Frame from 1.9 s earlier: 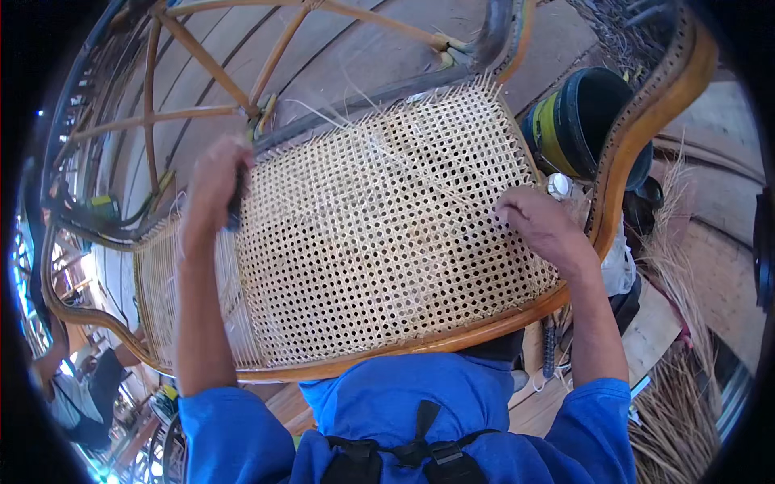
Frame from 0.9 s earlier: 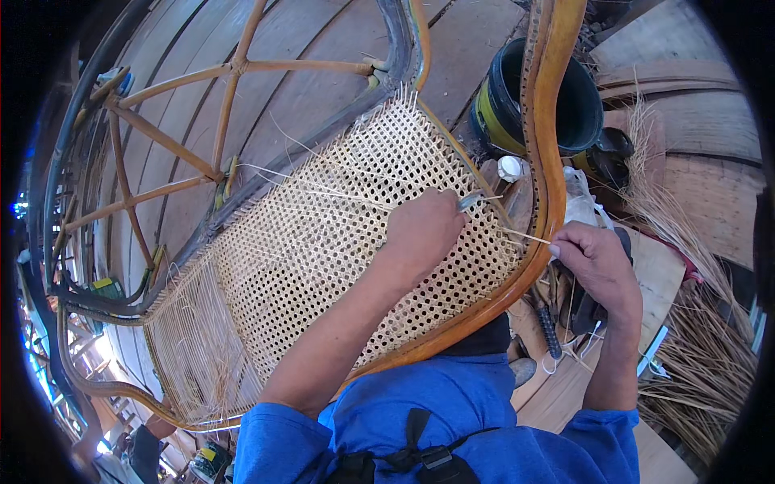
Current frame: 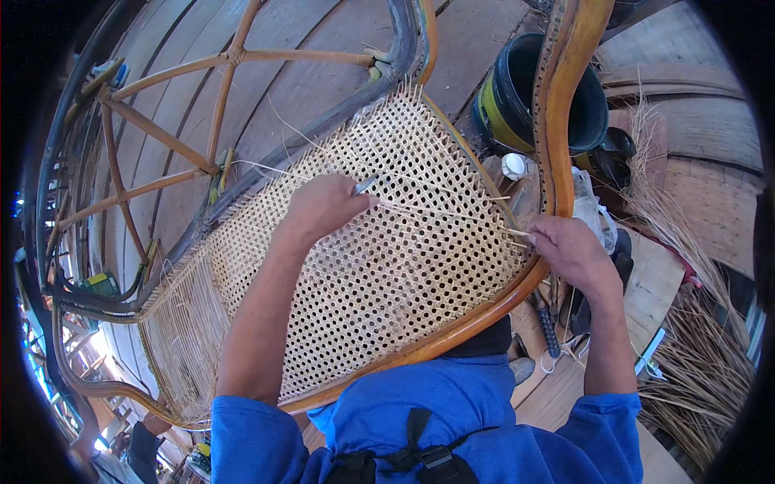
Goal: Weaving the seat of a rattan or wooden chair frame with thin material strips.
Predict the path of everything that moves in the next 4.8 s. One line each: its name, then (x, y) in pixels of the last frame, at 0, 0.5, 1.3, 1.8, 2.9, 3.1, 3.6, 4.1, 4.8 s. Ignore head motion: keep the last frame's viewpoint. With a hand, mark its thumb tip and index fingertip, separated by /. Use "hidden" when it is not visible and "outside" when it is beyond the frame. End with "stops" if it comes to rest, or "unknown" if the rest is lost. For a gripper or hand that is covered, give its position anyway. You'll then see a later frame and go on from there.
small knife with dark handle: (357, 189) (339, 198) (343, 198) (317, 220) (302, 225) (302, 226) (301, 228) (299, 140) (463, 195)
thin pale rattan strand: (394, 207) (380, 206) (391, 207) (387, 207) (367, 200) (366, 200) (365, 200) (361, 201) (368, 199)
left hand: (376, 203)/(348, 209) (359, 207)/(335, 221) (364, 208)/(340, 220) (356, 202)/(334, 215) (330, 185)/(315, 202) (330, 185)/(315, 202) (330, 182)/(316, 201) (316, 153)/(309, 154) (473, 215)/(444, 214)
right hand: (531, 240)/(535, 238) (521, 203)/(528, 202) (544, 201)/(550, 202) (521, 348)/(527, 345) (518, 223)/(518, 222) (513, 224)/(513, 217) (514, 227)/(512, 218) stops

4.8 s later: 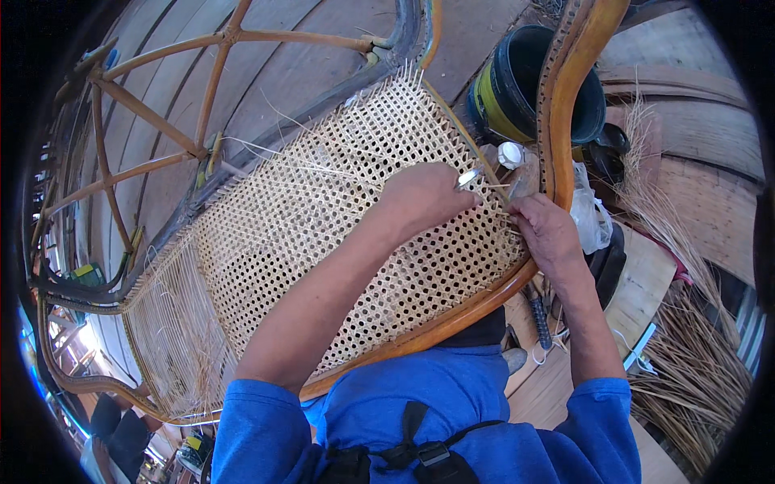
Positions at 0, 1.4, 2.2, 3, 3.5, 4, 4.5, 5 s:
small knife with dark handle: (461, 181) (512, 215) (512, 222) (503, 220) (521, 232) (518, 217) (489, 201) (494, 203)
large black-handled shears: hidden (514, 336) (514, 336) (514, 336) (514, 336) (505, 347) (531, 329) (555, 336)
thin pale rattan strand: (363, 183) (373, 189) (381, 189) (385, 186) (390, 189) (392, 194) (373, 188) (372, 188)
left hand: (472, 202)/(441, 200) (501, 223)/(499, 217) (496, 226)/(489, 219) (499, 222)/(499, 209) (501, 228)/(501, 221) (507, 221)/(503, 214) (503, 220)/(479, 217) (501, 219)/(486, 213)
right hand: (516, 219)/(510, 209) (531, 232)/(529, 226) (550, 237)/(549, 217) (552, 233)/(552, 217) (560, 239)/(558, 225) (507, 340)/(512, 327) (520, 327)/(521, 321) (558, 332)/(540, 319)

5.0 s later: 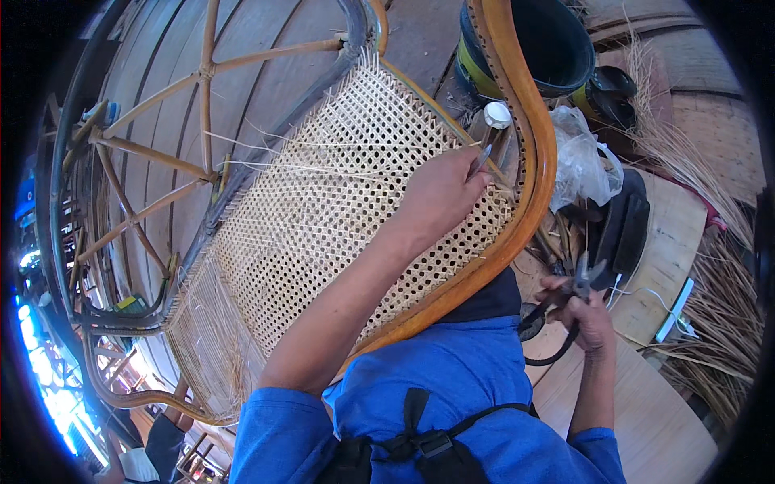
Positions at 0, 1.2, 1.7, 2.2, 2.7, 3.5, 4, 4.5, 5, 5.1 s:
small knife with dark handle: (475, 166) (483, 177) (484, 175) (483, 177) (501, 179) (481, 185) (476, 201) (483, 199) (484, 186) (487, 190)
large black-handled shears: (566, 302) (540, 264) (540, 264) (544, 269) (560, 291) (548, 287) (537, 293) (532, 293) (548, 295) (546, 304)
left hand: (485, 181)/(470, 178) (484, 187)/(481, 180) (483, 184)/(478, 177) (483, 184)/(479, 176) (480, 182)/(478, 178) (481, 189)/(485, 179) (471, 199)/(489, 179) (480, 194)/(487, 185) stops
right hand: (574, 298)/(556, 285) (507, 217)/(522, 264) (506, 220)/(523, 266) (509, 217)/(521, 260) (547, 260)/(543, 286) (528, 277)/(526, 290) (521, 279)/(519, 292) (516, 277)/(514, 291) (529, 281)/(535, 288) (527, 291)/(539, 290)

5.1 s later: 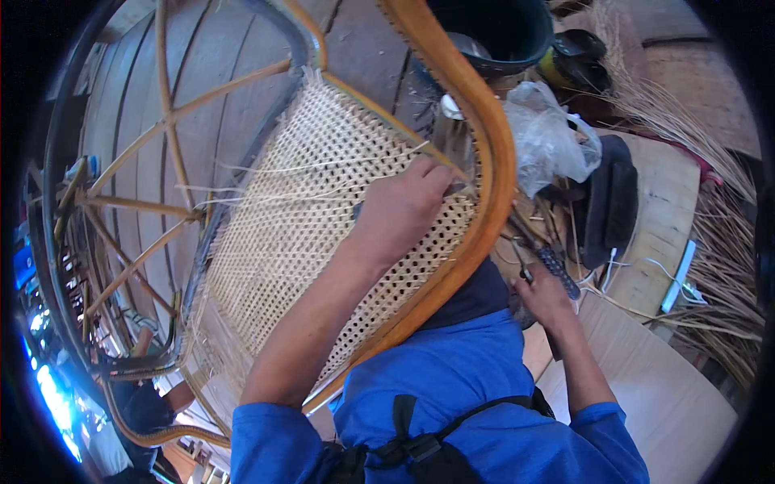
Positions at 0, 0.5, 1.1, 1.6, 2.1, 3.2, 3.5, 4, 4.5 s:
small knife with dark handle: (448, 190) (423, 185) (393, 253) (447, 271) (518, 296) (439, 184) (453, 183) (450, 178) (373, 232)
large black-handled shears: (535, 294) (522, 301) (526, 307) stops
thin metal awl: hidden hidden (528, 225) (546, 247) (535, 276) (506, 178) (485, 173) (452, 179) (407, 183)
thin pale rattan strand: (315, 198) (314, 198) (295, 197) stops
left hand: (442, 192)/(447, 180) (429, 186)/(429, 177) (408, 256)/(403, 253) (458, 270)/(453, 262) (517, 301)/(514, 283) (444, 189)/(438, 175) (452, 191)/(449, 177) (441, 190)/(440, 177) (442, 183)/(449, 175)
right hand: (516, 281)/(530, 277) (516, 287)/(526, 269) (529, 231)/(529, 225) (565, 240)/(561, 241) (563, 265)/(557, 270) (574, 109)/(550, 109) (539, 100)/(518, 114) (501, 101)/(491, 149) (388, 158)/(414, 178)

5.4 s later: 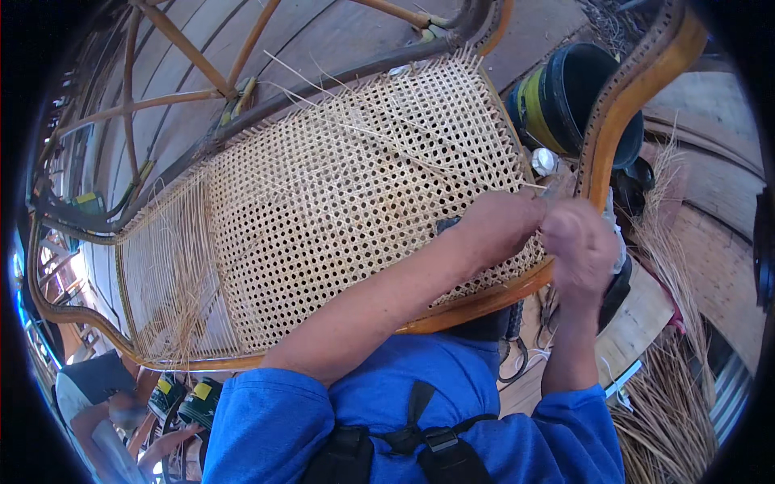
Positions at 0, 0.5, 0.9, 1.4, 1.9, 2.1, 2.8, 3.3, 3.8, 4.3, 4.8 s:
small knife with dark handle: (453, 224) (452, 218) (487, 209) (526, 198) (533, 195) (531, 190) (532, 189) (532, 189) (539, 226) (536, 227) (537, 235)
thin metal awl: (544, 227) hidden hidden hidden hidden hidden hidden (578, 240) (563, 233) (576, 244) (576, 251)
thin pale rattan strand: (369, 136) (369, 136) (369, 136) (388, 148) (391, 149) (390, 145) (395, 147) (399, 152) (402, 149) (406, 151) (415, 153)
left hand: (531, 222)/(536, 217) (520, 225)/(528, 215) (535, 217)/(523, 209) (536, 219)/(506, 206) (535, 222)/(510, 205) (531, 218)/(508, 202) (526, 210)/(509, 201) (530, 217)/(510, 197) (529, 231)/(532, 224) (528, 234)/(533, 223) (530, 237)/(537, 229)
right hand: (566, 211)/(553, 213) (659, 280)/(637, 279) (635, 258)/(618, 258) (570, 221)/(566, 229) (555, 224)/(560, 228) (549, 224)/(560, 227) (544, 222)/(553, 219) (566, 239)/(570, 243) (554, 237)/(560, 238) (560, 236)/(564, 238) (564, 239)/(568, 239)

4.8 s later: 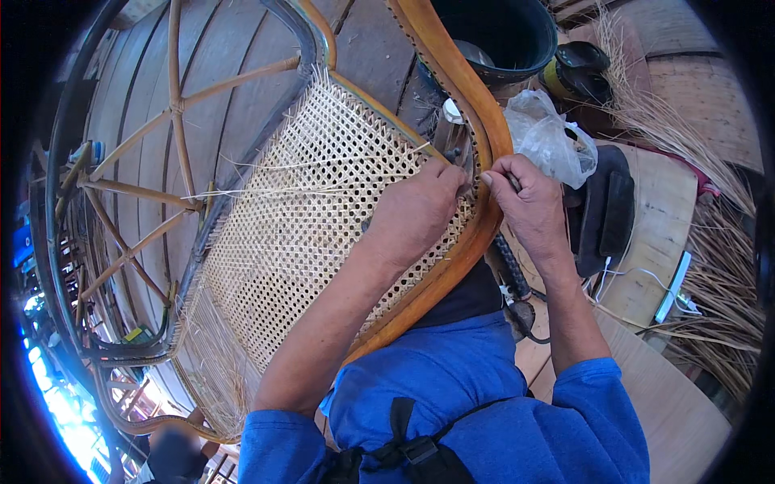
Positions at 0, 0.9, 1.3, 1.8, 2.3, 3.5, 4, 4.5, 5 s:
small knife with dark handle: (460, 190) (455, 194) (459, 193) (415, 183) (444, 181) hidden (456, 188) (456, 186) (382, 231)
thin metal awl: (512, 181) (494, 203) (500, 199) (513, 195) (493, 205) (503, 197) (541, 177) (465, 170) (424, 191)
left hand: (454, 197)/(456, 184) (448, 198)/(452, 185) (447, 198)/(446, 186) (430, 190)/(428, 184) (444, 189)/(439, 182) (459, 184)/(445, 180) (457, 196)/(454, 182) (449, 197)/(449, 181) (449, 191)/(453, 180)
right hand: (489, 177)/(497, 174) (489, 199)/(486, 187) (488, 194)/(486, 183) (494, 190)/(490, 180) (494, 202)/(474, 186) (493, 198)/(480, 185) (579, 92)/(544, 116) (509, 74)/(486, 105) (408, 197)/(422, 191)

